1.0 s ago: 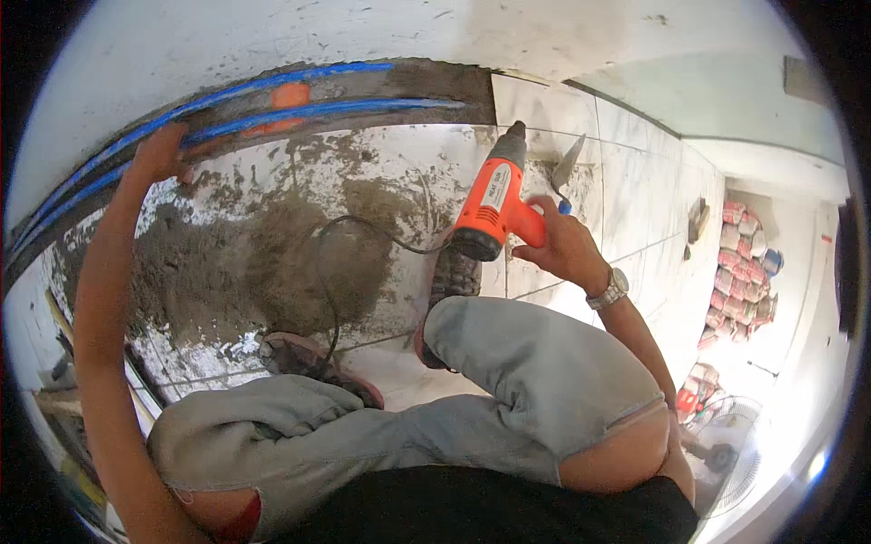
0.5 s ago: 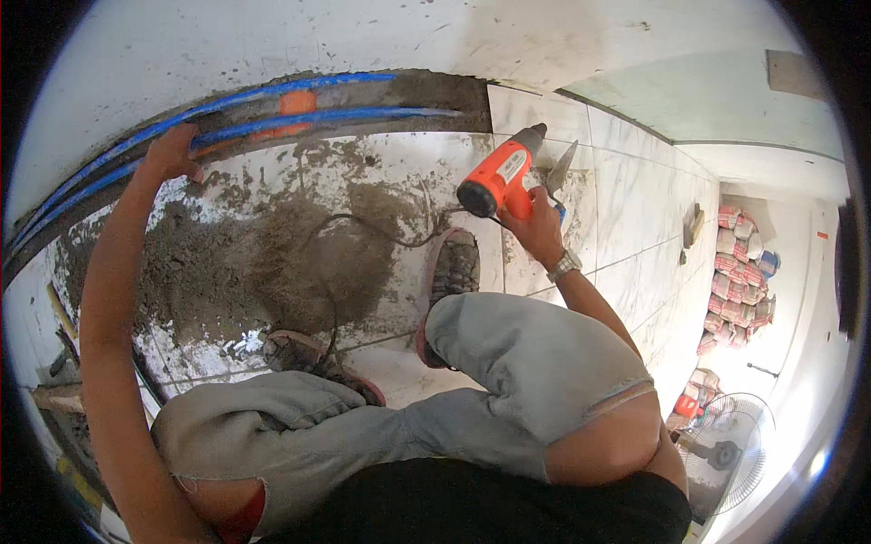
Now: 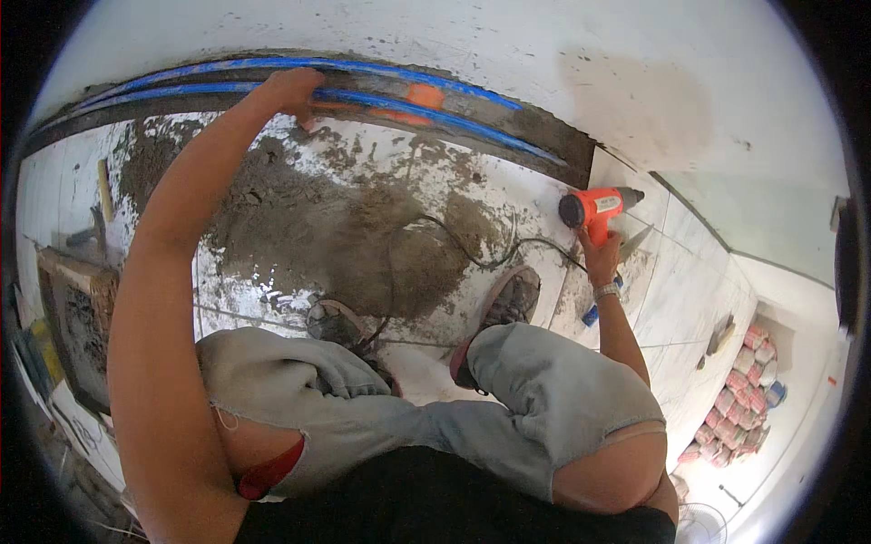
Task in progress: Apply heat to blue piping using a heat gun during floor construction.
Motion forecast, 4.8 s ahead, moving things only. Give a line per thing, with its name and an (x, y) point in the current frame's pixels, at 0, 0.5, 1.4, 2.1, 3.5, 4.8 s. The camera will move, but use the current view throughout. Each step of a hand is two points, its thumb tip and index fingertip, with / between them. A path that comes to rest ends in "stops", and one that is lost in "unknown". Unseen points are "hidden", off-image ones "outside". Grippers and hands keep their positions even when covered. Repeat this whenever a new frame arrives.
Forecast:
orange heat gun: (596, 209) (598, 215) (599, 229) stops
left hand: (302, 125)/(315, 85) (302, 123)/(316, 85) (299, 126)/(310, 95) (299, 126)/(306, 102) (324, 90)/(322, 89) (350, 109)/(345, 97)
right hand: (579, 232)/(605, 232) (575, 237)/(600, 236) (475, 156)/(474, 125) (463, 159)/(462, 127) (419, 129)/(403, 105) (483, 148)/(478, 117)

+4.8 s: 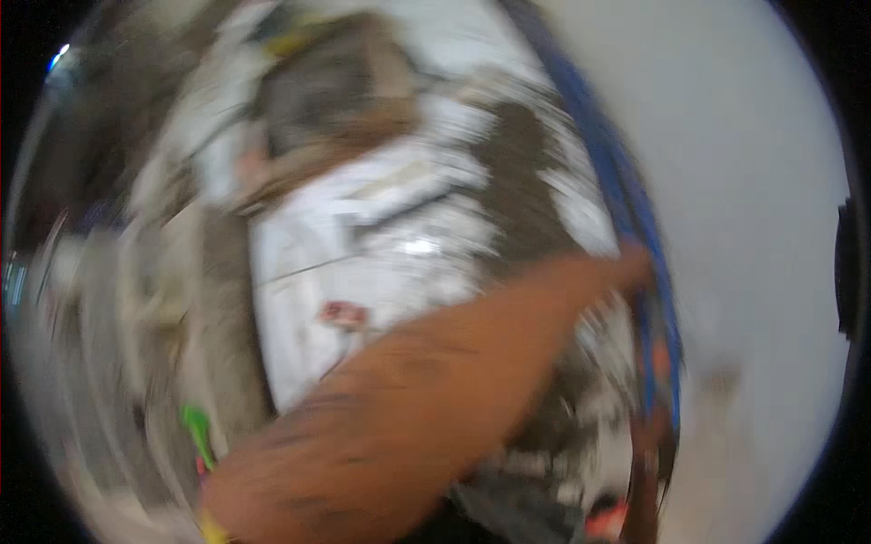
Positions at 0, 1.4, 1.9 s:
left hand: (579, 255)/(584, 241) (541, 232)/(570, 219) (545, 239)/(581, 225)
right hand: (614, 374)/(634, 352) (631, 353)/(627, 339) (598, 420)/(603, 415)

